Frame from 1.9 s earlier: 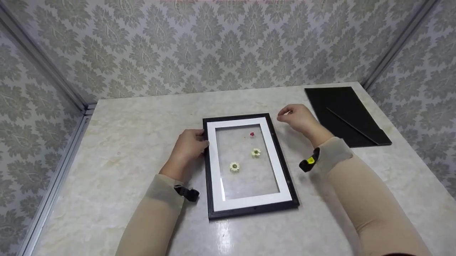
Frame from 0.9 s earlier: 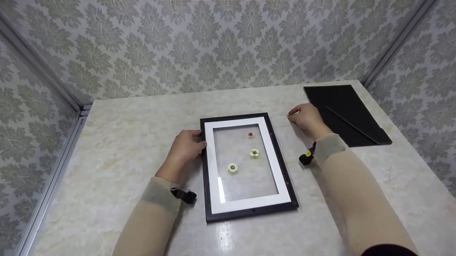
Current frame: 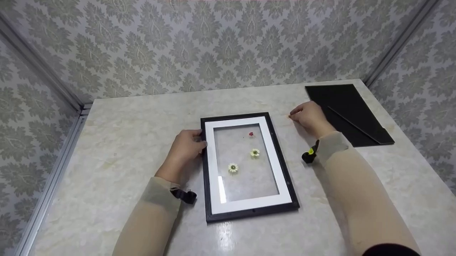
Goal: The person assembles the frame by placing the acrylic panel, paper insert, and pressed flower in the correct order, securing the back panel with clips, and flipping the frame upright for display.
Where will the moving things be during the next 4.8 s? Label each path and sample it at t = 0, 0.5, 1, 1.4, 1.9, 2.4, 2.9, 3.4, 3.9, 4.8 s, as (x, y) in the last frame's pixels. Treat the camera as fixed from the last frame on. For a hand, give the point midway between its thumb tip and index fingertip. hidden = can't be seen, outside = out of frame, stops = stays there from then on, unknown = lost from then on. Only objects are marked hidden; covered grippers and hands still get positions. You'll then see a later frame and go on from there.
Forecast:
small orange dried flower: (289, 117) (289, 115) (289, 116) (290, 116) (261, 116) (231, 144) (231, 149) stops
right hand: (286, 115) (284, 114) (286, 114) (286, 112) (258, 112) (227, 140) (226, 144) (243, 131) (317, 113) (366, 126)

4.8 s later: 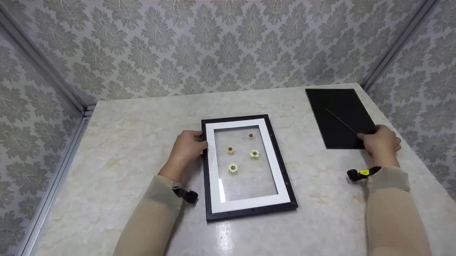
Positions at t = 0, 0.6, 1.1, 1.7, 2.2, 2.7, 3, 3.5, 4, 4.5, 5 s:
black back panel with stand: (341, 117) (336, 117) (331, 114) (298, 100) (271, 119) (253, 144) (247, 151) (247, 154) (245, 158) stops
right hand: (363, 129) (355, 123) (353, 117) (322, 112) (302, 127) (285, 144) (279, 150) (276, 152) (273, 158) (275, 161) (275, 162)

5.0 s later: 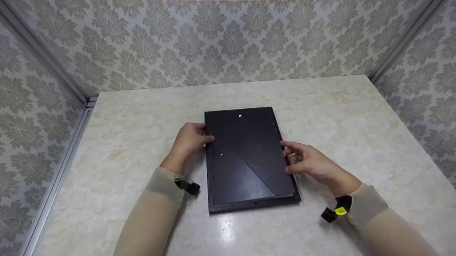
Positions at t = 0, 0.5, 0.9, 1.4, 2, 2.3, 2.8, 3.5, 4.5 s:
right hand: (278, 155) (277, 157) (276, 158) (276, 160) (280, 165) (280, 164) (278, 165) (276, 167) (268, 139)

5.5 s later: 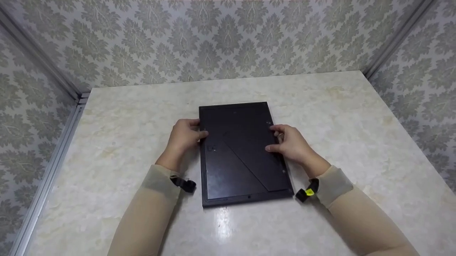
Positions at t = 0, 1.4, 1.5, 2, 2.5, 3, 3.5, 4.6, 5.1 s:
right hand: (263, 136) (255, 157) (254, 170) (258, 182) (262, 185) (262, 184) (263, 186) (266, 180) (264, 182)

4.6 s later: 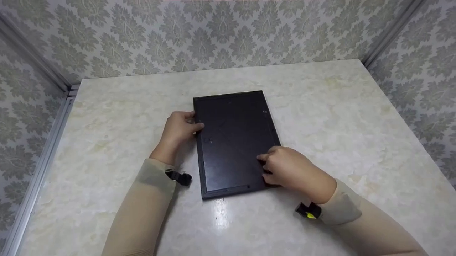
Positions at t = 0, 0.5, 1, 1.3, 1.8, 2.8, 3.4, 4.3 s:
right hand: (263, 172) (261, 174) (260, 165) (265, 168) (261, 174) (259, 168) (259, 168) (225, 168)

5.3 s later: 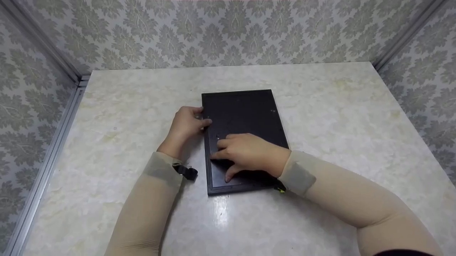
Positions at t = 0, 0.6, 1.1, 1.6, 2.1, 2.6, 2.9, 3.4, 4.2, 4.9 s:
black back panel with stand: (247, 139) (247, 139) (247, 139) (247, 139) (249, 139) (247, 132) (247, 122) (247, 104) (249, 71) (252, 82)
black picture frame with white mat: (247, 140) (247, 140) (247, 140) (247, 140) (249, 141) (247, 133) (247, 124) (247, 104) (249, 68) (252, 79)
left hand: (204, 112) (203, 113) (203, 113) (204, 113) (208, 121) (206, 110) (203, 100) (200, 80) (198, 60) (199, 74)
right hand: (215, 169) (216, 170) (217, 170) (242, 137) (243, 135) (243, 128) (244, 121) (244, 104) (242, 88) (244, 103)

